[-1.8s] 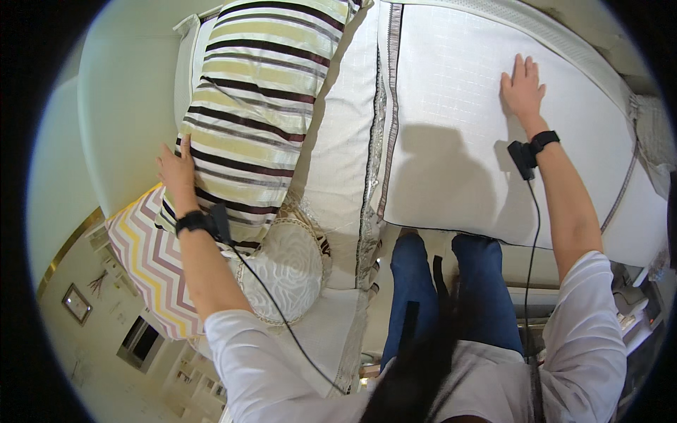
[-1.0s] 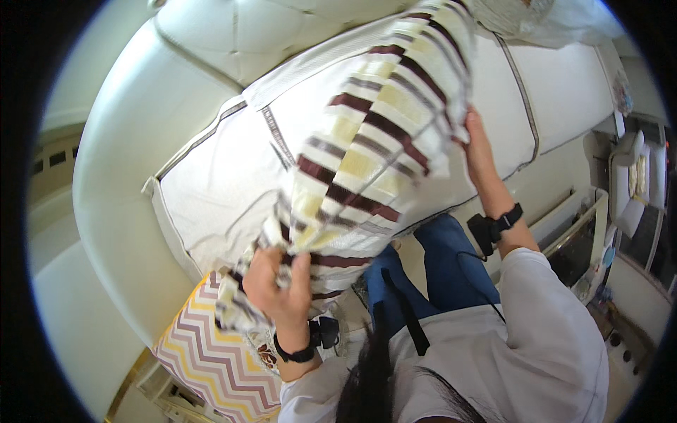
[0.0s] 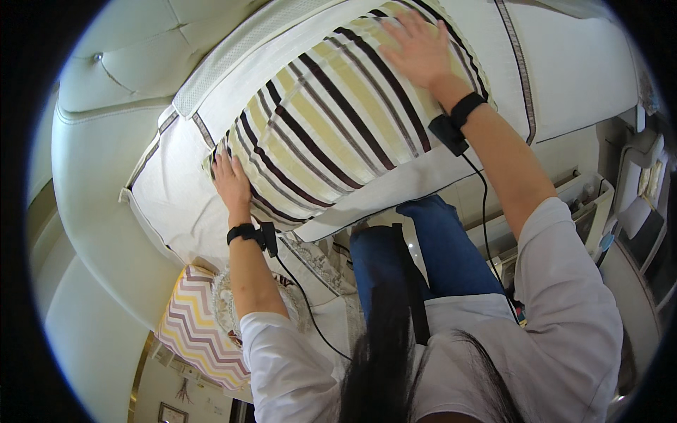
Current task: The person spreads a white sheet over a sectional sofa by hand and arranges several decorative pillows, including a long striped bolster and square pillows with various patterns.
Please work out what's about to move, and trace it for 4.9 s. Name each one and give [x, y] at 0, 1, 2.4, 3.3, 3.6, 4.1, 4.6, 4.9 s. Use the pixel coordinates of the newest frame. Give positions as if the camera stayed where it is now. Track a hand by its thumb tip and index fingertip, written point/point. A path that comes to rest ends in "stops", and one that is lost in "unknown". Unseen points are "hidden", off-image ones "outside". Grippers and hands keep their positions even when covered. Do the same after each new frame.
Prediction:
long striped bolster pillow: [338, 116] [333, 157] [371, 182] [377, 178] [383, 188] [398, 185] [405, 181] [402, 187]
left hand: [238, 156]/[224, 148] [173, 266]/[187, 247] [258, 260]/[244, 251] [257, 259]/[251, 257] [261, 264]/[249, 255] [356, 219]/[345, 203] [353, 220]/[347, 222] [353, 227]/[347, 227]
right hand: [386, 45]/[388, 21] [562, 68]/[557, 90] [429, 164]/[422, 153] [315, 235]/[310, 232] [368, 212]/[364, 208] [478, 157]/[475, 147] [486, 155]/[484, 150] [490, 159]/[488, 149]

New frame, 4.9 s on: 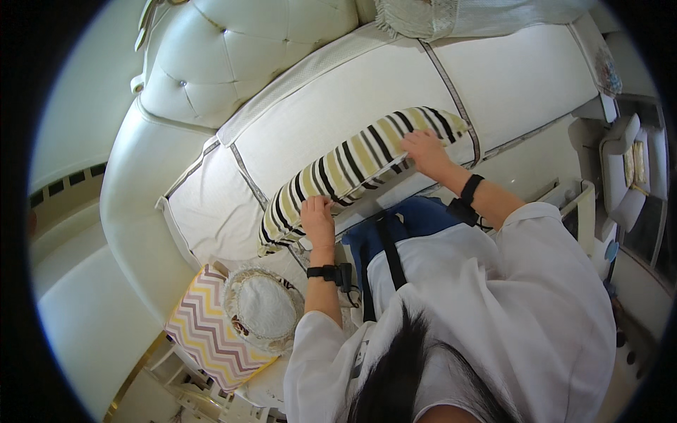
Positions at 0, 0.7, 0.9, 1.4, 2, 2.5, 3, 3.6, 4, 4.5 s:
long striped bolster pillow: [354, 171] [361, 175] [339, 163] [343, 150] [339, 149] [342, 154] [339, 154] [332, 157] [343, 158] [299, 88]
left hand: [329, 201]/[325, 198] [279, 234]/[279, 229] [254, 186]/[248, 180] [331, 162]/[317, 144] [284, 137]/[281, 140] [262, 172]/[255, 171] [251, 166]/[248, 171] [244, 182]/[242, 188] [254, 177]/[257, 183] [189, 140]/[195, 143]
right hand: [409, 151]/[403, 143] [421, 155]/[416, 148] [384, 91]/[380, 85] [360, 146]/[350, 124] [336, 93]/[341, 94] [352, 95]/[357, 92] [380, 80]/[385, 76] [404, 72]/[410, 65] [410, 71]/[417, 78] [394, 5]/[392, 11]

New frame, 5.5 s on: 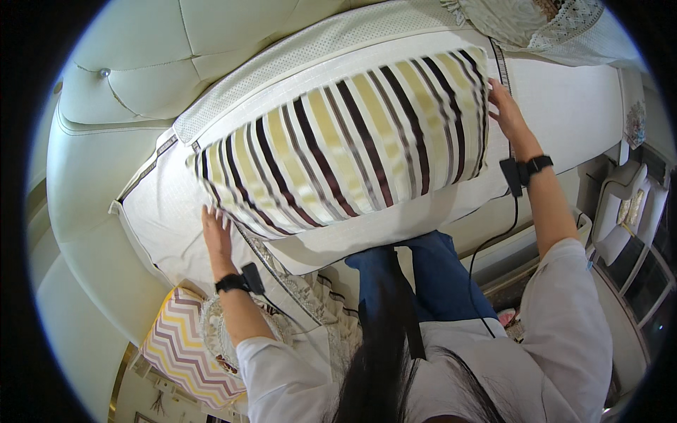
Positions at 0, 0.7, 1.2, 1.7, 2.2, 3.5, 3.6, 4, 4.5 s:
long striped bolster pillow: [344, 143] [313, 73] [299, 56] [293, 58] [291, 59] [309, 53] [297, 60] [295, 61] [288, 56]
left hand: [211, 206]/[213, 201] [148, 175]/[154, 170] [148, 152]/[150, 148] [197, 160]/[172, 158] [175, 98]/[164, 103] [248, 15]/[242, 9] [262, 7]/[259, 3] [172, 77]/[171, 73] [135, 134]/[132, 136]
right hand: [498, 83]/[494, 79] [501, 19]/[493, 11] outside [479, 9]/[492, 2] outside outside [277, 4]/[274, 4] [226, 33]/[227, 35] [175, 82]/[179, 80]

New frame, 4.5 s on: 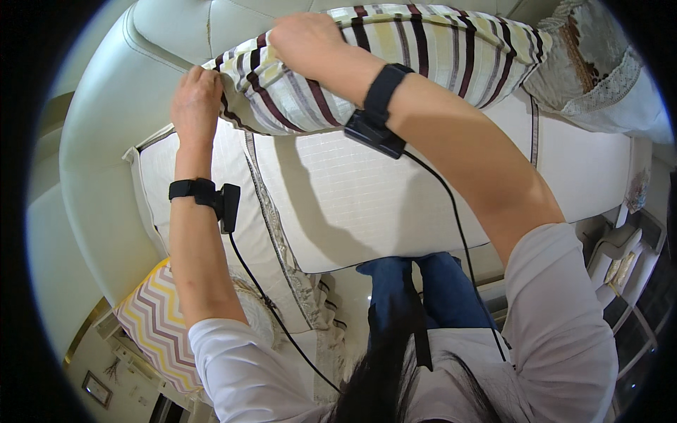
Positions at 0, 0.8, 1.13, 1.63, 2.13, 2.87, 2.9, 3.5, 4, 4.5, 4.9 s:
long striped bolster pillow: [370, 66] [389, 69] [404, 63] [381, 66] [404, 76] stops
round white lace-trimmed cushion: [252, 312] [252, 312] [252, 312] [252, 312] [252, 312] [290, 334] [304, 323] [341, 215] outside outside outside
left hand: [214, 76]/[209, 77] [452, 22]/[448, 17] [456, 7]/[449, 3] [367, 73]/[347, 37] [217, 305]/[197, 311] [301, 310]/[289, 303] [316, 306]/[300, 293] [260, 253]/[252, 247] [60, 160]/[84, 144] [263, 3]/outside [252, 13]/[200, 7]
right hand: [283, 44]/[284, 44] [519, 36]/[514, 32] [536, 31]/[534, 30] [475, 48]/[473, 28] [312, 267]/[307, 263] [356, 272]/[345, 262] [369, 264]/[362, 254] [411, 178]/[410, 173] unknown

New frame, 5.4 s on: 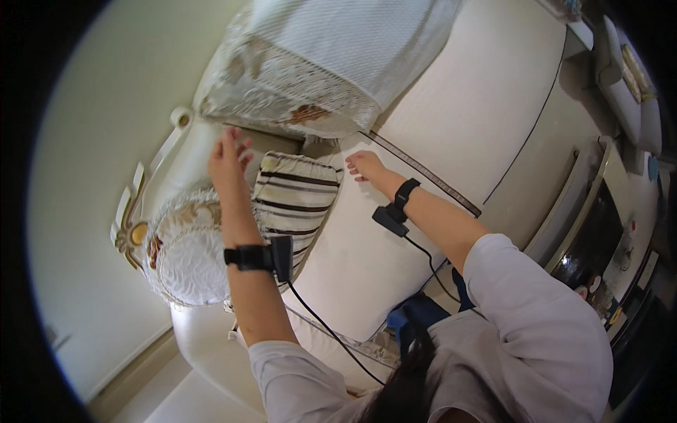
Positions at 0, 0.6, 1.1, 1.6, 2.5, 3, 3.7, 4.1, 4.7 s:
pink and yellow chevron square pillow: [302, 420] [302, 420] [302, 420] [302, 420] [302, 420] [302, 420] [302, 420] [302, 420] [317, 407]
white embroidered lace-edged cover cloth: [338, 53] [354, 46] [346, 39] [354, 31] [370, 31] stops
left hand: [227, 131]/[234, 130] [199, 61]/[196, 69] [171, 72]/[173, 77] [206, 78]/[198, 86] [331, 314]/[336, 309] [311, 331]/[317, 323] [369, 402]/[371, 397] outside outside
right hand: [347, 158]/[344, 162] [370, 120]/[366, 121] [351, 140]/[350, 141] [361, 156]/[364, 158] [350, 289]/[347, 291] [320, 322]/[320, 321] [346, 359]/[348, 359] [346, 378]/[347, 377] [342, 408]/[344, 407]

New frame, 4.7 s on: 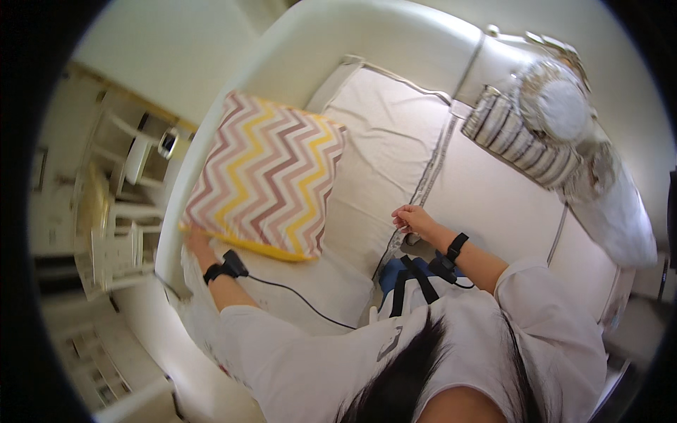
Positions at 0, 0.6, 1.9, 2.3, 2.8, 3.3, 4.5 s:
pink and yellow chevron square pillow: [267, 178] [301, 158] [548, 209] [536, 197] [544, 199] [550, 198] [575, 237]
white pillow with floral embroidery and lace: [291, 296] [291, 296] [291, 296] [291, 296] [275, 302] [325, 253] [577, 193]
left hand: [180, 247]/[173, 236] [265, 167]/[261, 165] [553, 190]/[550, 173] [340, 261]/[319, 260] [265, 341]/[252, 353] [312, 265]/[298, 262] [583, 228]/[580, 213]
right hand: [383, 217]/[378, 221] [404, 191]/[401, 191] [551, 198]/[568, 180] [559, 176]/[573, 162] [530, 193]/[540, 181] [560, 207]/[574, 202] [615, 217]/[616, 224]

